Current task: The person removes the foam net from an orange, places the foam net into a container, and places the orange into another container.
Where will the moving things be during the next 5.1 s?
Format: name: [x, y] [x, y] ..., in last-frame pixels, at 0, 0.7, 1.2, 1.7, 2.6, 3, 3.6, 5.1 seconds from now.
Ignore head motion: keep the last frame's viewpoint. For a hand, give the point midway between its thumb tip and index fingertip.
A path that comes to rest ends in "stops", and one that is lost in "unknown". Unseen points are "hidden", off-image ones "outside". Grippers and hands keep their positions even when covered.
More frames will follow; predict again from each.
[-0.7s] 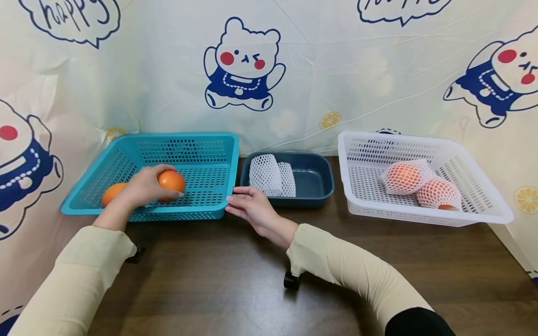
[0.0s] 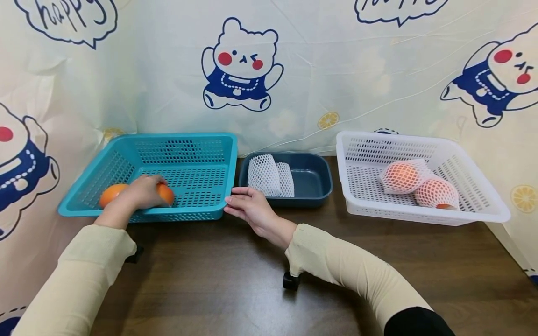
right hand: [221, 194] [221, 194] [221, 194] [221, 194] [223, 197] [229, 199] [249, 203] [323, 192]

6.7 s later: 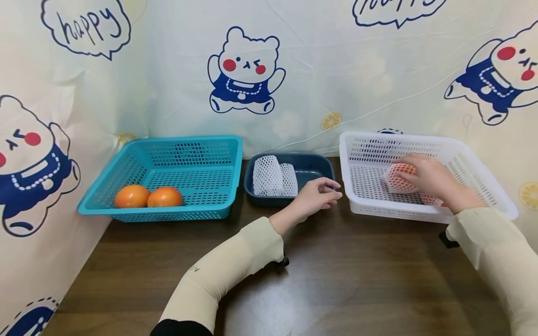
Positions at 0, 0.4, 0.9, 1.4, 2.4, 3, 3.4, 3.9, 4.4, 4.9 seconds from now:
orange: [404, 176] [404, 176] [403, 178] [402, 178] [397, 175] [389, 175] [384, 172] [375, 171] [367, 172] [353, 178]
white foam net: [402, 177] [402, 177] [400, 178] [400, 178] [394, 175] [387, 175] [381, 172] [372, 171] [363, 172] [349, 177]
left hand: [334, 192] [338, 185] [340, 185] [341, 184] [341, 187] [341, 187] [340, 187] [339, 189] [333, 189] [317, 188]
right hand: [387, 168] [388, 171] [388, 182] [391, 179] [383, 178] [376, 179] [370, 177] [361, 178] [354, 178] [340, 182]

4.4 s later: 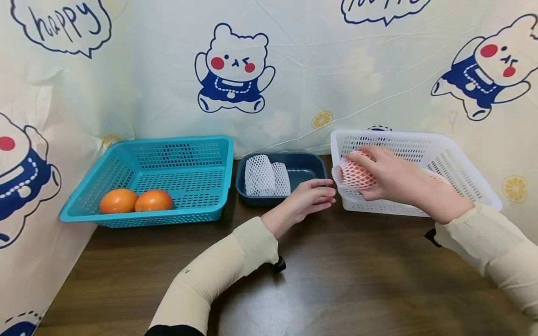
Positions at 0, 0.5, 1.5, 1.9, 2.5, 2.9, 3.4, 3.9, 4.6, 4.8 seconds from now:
orange: [359, 171] [346, 178] [320, 204] [312, 216] [304, 227] [302, 225] [303, 230] [306, 232] [300, 230] [301, 230]
white foam net: [356, 172] [343, 178] [318, 204] [310, 216] [302, 228] [301, 226] [303, 230] [304, 233] [300, 229] [300, 228]
left hand: [326, 187] [310, 187] [281, 195] [277, 205] [272, 210] [275, 219] [280, 221] [282, 222] [280, 213] [281, 212]
right hand: [346, 176] [332, 180] [308, 204] [300, 215] [292, 225] [292, 222] [290, 224] [290, 223] [294, 217] [296, 214]

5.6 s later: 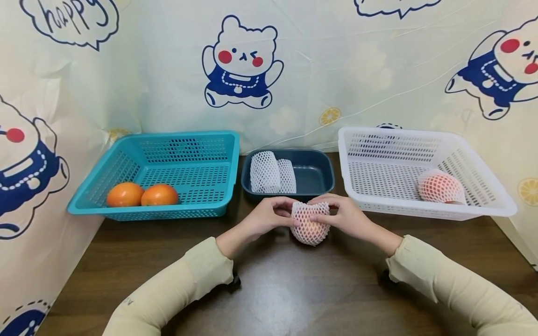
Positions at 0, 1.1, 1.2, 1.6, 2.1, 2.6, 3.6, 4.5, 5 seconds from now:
white foam net: [310, 223] [307, 222] [307, 222] [306, 223] [305, 223] [303, 220] [300, 209] [303, 197] [296, 176]
left hand: [292, 215] [290, 211] [290, 212] [292, 217] [289, 214] [291, 218] [291, 211] [303, 226] [302, 231]
right hand: [301, 213] [302, 209] [304, 213] [305, 219] [306, 210] [301, 221] [304, 220] [300, 202] [294, 185]

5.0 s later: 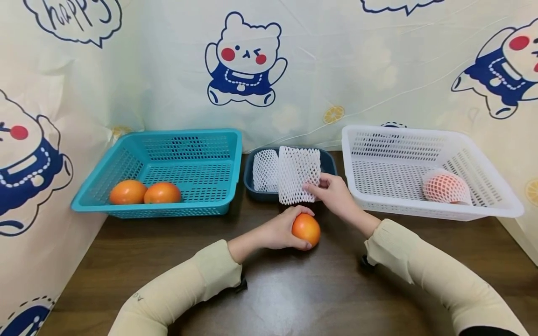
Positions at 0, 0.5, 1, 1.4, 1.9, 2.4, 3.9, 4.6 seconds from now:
orange: [305, 231] [306, 231] [306, 230] [306, 230] [305, 231] [303, 231] [270, 213] [244, 187]
white foam net: [299, 175] [306, 163] [304, 166] [304, 168] [307, 172] stops
left hand: [304, 230] [305, 231] [305, 231] [305, 230] [305, 229] [303, 228] [270, 205] [241, 176]
right hand: [297, 184] [306, 168] [309, 162] [304, 167] [296, 182] [295, 181] [277, 179] [252, 181]

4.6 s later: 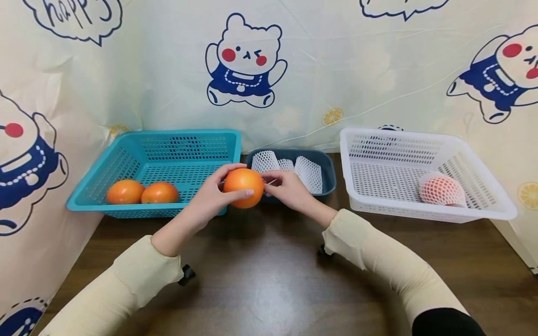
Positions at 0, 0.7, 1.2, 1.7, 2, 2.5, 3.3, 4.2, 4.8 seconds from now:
orange: [244, 188] [217, 175] [207, 174] [203, 179] [203, 183] [201, 188] [197, 191] stops
left hand: [241, 177] [211, 162] [202, 162] [201, 170] [201, 176] [200, 185] [194, 191] [199, 182] [198, 170]
right hand: [251, 181] [228, 188] [227, 187] [227, 187] [227, 187] [227, 187] [227, 187] [227, 187] [231, 186]

